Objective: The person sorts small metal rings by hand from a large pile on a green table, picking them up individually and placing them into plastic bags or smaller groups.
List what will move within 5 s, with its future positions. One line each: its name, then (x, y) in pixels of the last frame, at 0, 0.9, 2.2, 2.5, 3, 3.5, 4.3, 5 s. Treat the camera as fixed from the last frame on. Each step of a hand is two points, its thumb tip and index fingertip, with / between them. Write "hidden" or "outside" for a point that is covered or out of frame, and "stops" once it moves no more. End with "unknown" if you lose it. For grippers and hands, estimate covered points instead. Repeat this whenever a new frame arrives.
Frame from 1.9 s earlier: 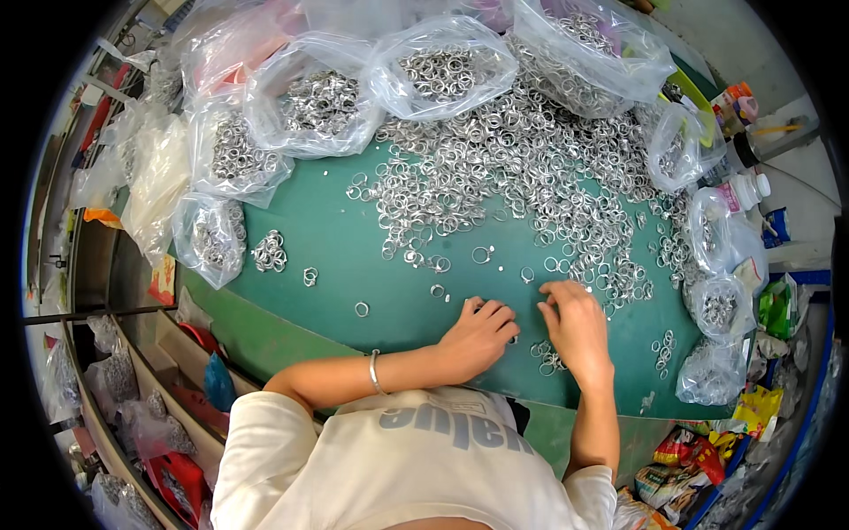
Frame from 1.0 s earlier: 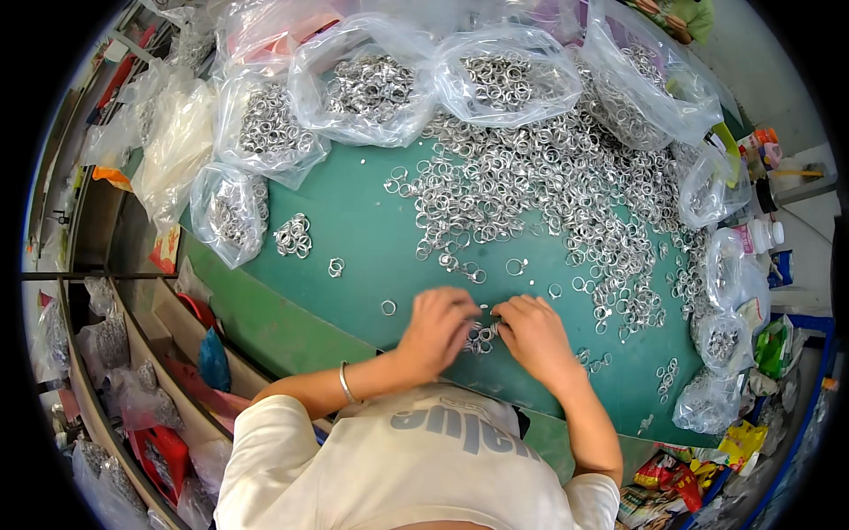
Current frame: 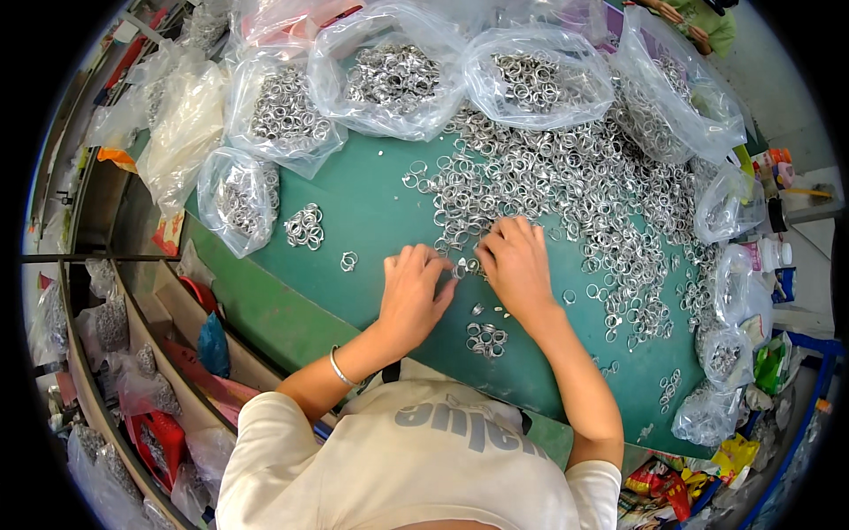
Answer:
small bunch of silver rings: (487, 341) (487, 341) (487, 341) (475, 336) (434, 365) (413, 377) (536, 300) (669, 356)
left hand: (450, 283)/(451, 268) (478, 329)/(496, 312) (496, 325)/(501, 314) (437, 392)/(452, 392) (445, 334)/(472, 350) (433, 359)/(429, 386) (550, 279)/(563, 289) (652, 357)/(670, 362)
right hand: (481, 253)/(486, 244) (518, 321)/(514, 308) (549, 319)/(550, 309) (485, 358)/(485, 325) (441, 400)/(433, 375) (508, 368)/(500, 359) (594, 337)/(599, 316) (693, 354)/(693, 342)

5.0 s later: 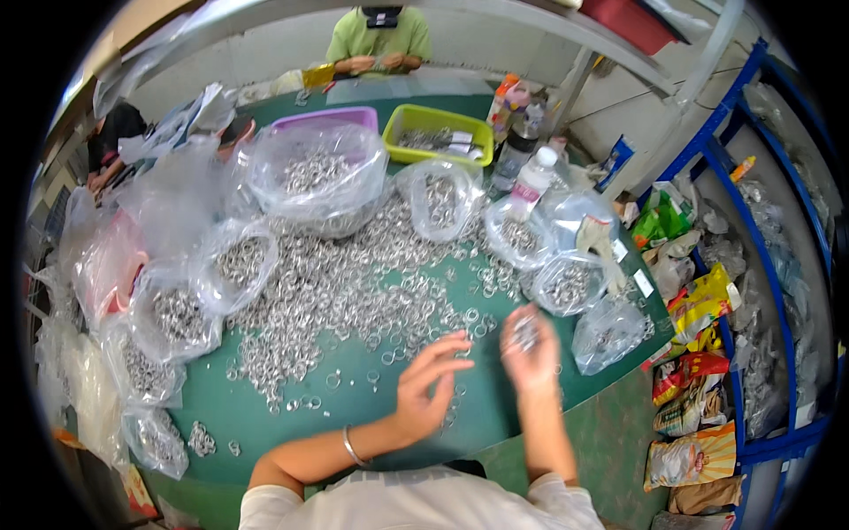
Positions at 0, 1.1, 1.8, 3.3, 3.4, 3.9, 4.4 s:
left hand: (453, 369)/(471, 360) (419, 366)/(424, 351) (400, 350)/(412, 334) (456, 406)/(471, 391) (452, 387)/(462, 368) (438, 343)/(446, 332) (414, 341)/(431, 322)
right hand: (538, 314)/(530, 306) (467, 367)/(474, 362) (467, 350)/(470, 344) (485, 347)/(484, 340) (493, 348)/(492, 341) (496, 346)/(500, 340) (496, 362)/(502, 358)

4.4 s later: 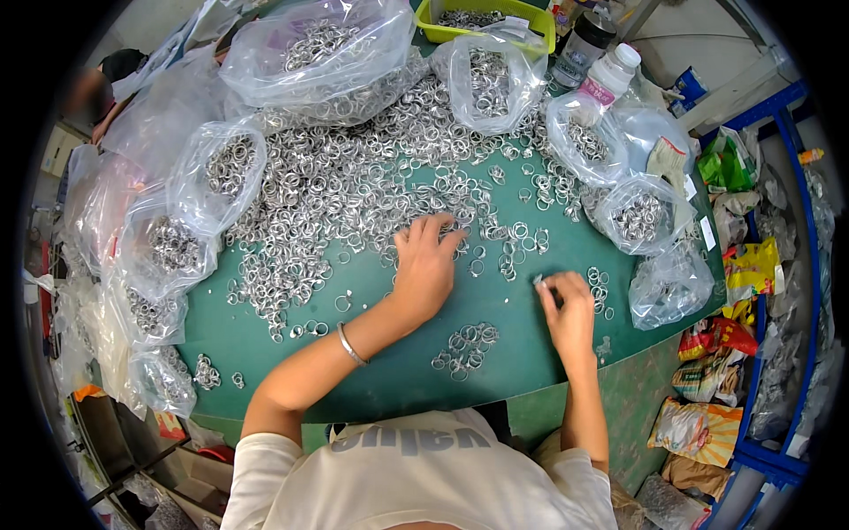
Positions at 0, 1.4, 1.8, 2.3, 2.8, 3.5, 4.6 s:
left hand: (441, 256)/(464, 234) (442, 234)/(450, 222) (439, 240)/(451, 224) (465, 263)/(476, 248) (511, 244)/(523, 234) (456, 320)/(458, 311) (358, 332)/(361, 349)
right hand: (537, 290)/(544, 286) (535, 242)/(539, 229) (539, 245)/(541, 238) (526, 251)/(530, 245) (537, 271)/(544, 265) (452, 329)/(453, 318) (472, 273)/(475, 259)

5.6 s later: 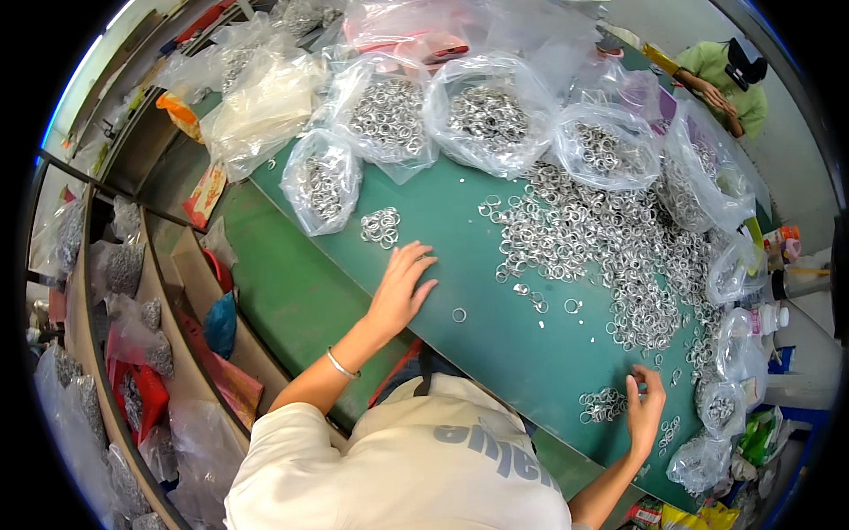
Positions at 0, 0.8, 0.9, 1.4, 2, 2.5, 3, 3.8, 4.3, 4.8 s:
silver ring: hidden hidden hidden hidden hidden (529, 278) (476, 320) (506, 325) (522, 327) (520, 325)
silver ring: hidden hidden hidden hidden hidden (558, 295) (544, 346) (644, 420) stops
left hand: (431, 282)/(433, 261) (489, 231)/(497, 195) (494, 235)/(505, 208) (537, 228)/(550, 212) (517, 266)/(530, 255) (526, 278)/(532, 272) (468, 319)/(475, 312) (543, 365)/(559, 353) (515, 336)/(528, 320) (513, 335)/(524, 320)
right hand: (629, 381)/(635, 371) (559, 285)/(554, 260) (575, 289)/(572, 267) (617, 317)/(630, 299) (553, 298)/(565, 287) (547, 310)/(557, 290) (536, 359)/(539, 338) (638, 421)/(640, 415) (645, 408)/(653, 402) (631, 420)/(641, 415)

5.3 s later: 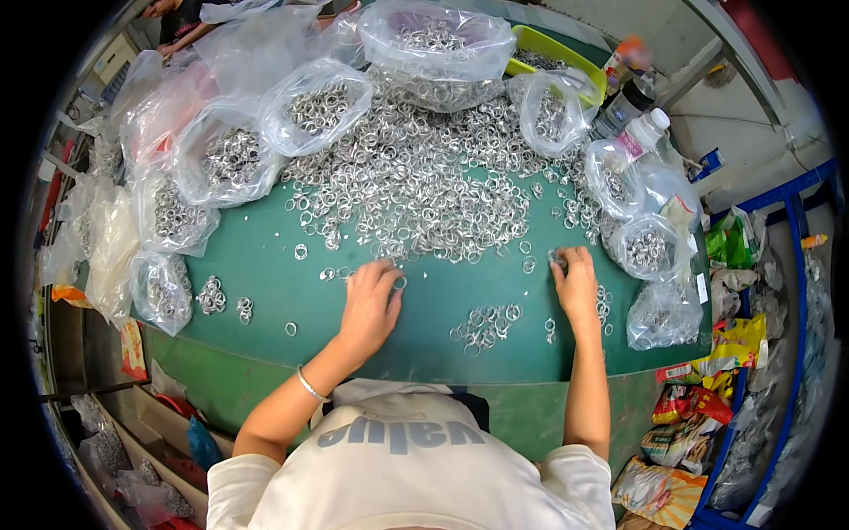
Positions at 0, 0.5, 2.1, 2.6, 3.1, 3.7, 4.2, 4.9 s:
silver ring: hidden hidden (323, 277) (323, 277) (323, 277) hidden hidden (284, 262)
silver ring: hidden hidden (351, 279) (351, 279) (351, 279) (351, 279) (351, 277) (356, 261)
left hand: (396, 295)/(400, 275) (441, 259)/(444, 232) (295, 311)/(304, 298) (234, 310)/(233, 293) (293, 298)/(285, 274) (333, 285)/(332, 259) (340, 281)/(336, 260) (288, 268)/(288, 252)
right hand: (553, 271)/(560, 249) (483, 246)/(484, 212) (407, 294)/(403, 277) (425, 306)/(423, 293) (404, 289)/(386, 249) (404, 273)/(393, 248) (364, 288)/(362, 271) (370, 269)/(371, 267)

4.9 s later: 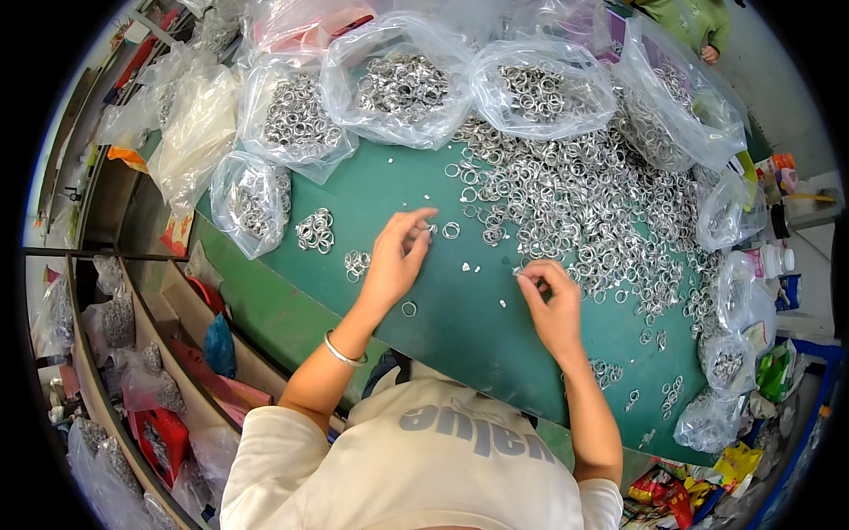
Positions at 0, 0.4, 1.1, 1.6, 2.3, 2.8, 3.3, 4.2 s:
silver ring: (431, 231) (435, 229) (482, 267) (498, 288) (515, 294) (432, 276) (361, 261) hidden
silver ring: (519, 272) (559, 271) (521, 281) (518, 300) (525, 299) (518, 286) (506, 305) hidden
left hand: (427, 235)/(435, 218) (432, 226)/(443, 216) (481, 268)/(487, 254) (494, 290)/(501, 280) (500, 295)/(522, 281) (497, 264)/(502, 253) (358, 257)/(356, 252) (485, 299)/(488, 291)
right hand: (520, 280)/(522, 277) (567, 279)/(563, 266) (525, 278)/(515, 283) (520, 296)/(507, 286) (520, 301)/(516, 301) (522, 293)/(517, 292) (507, 300)/(503, 304) (520, 324)/(516, 320)

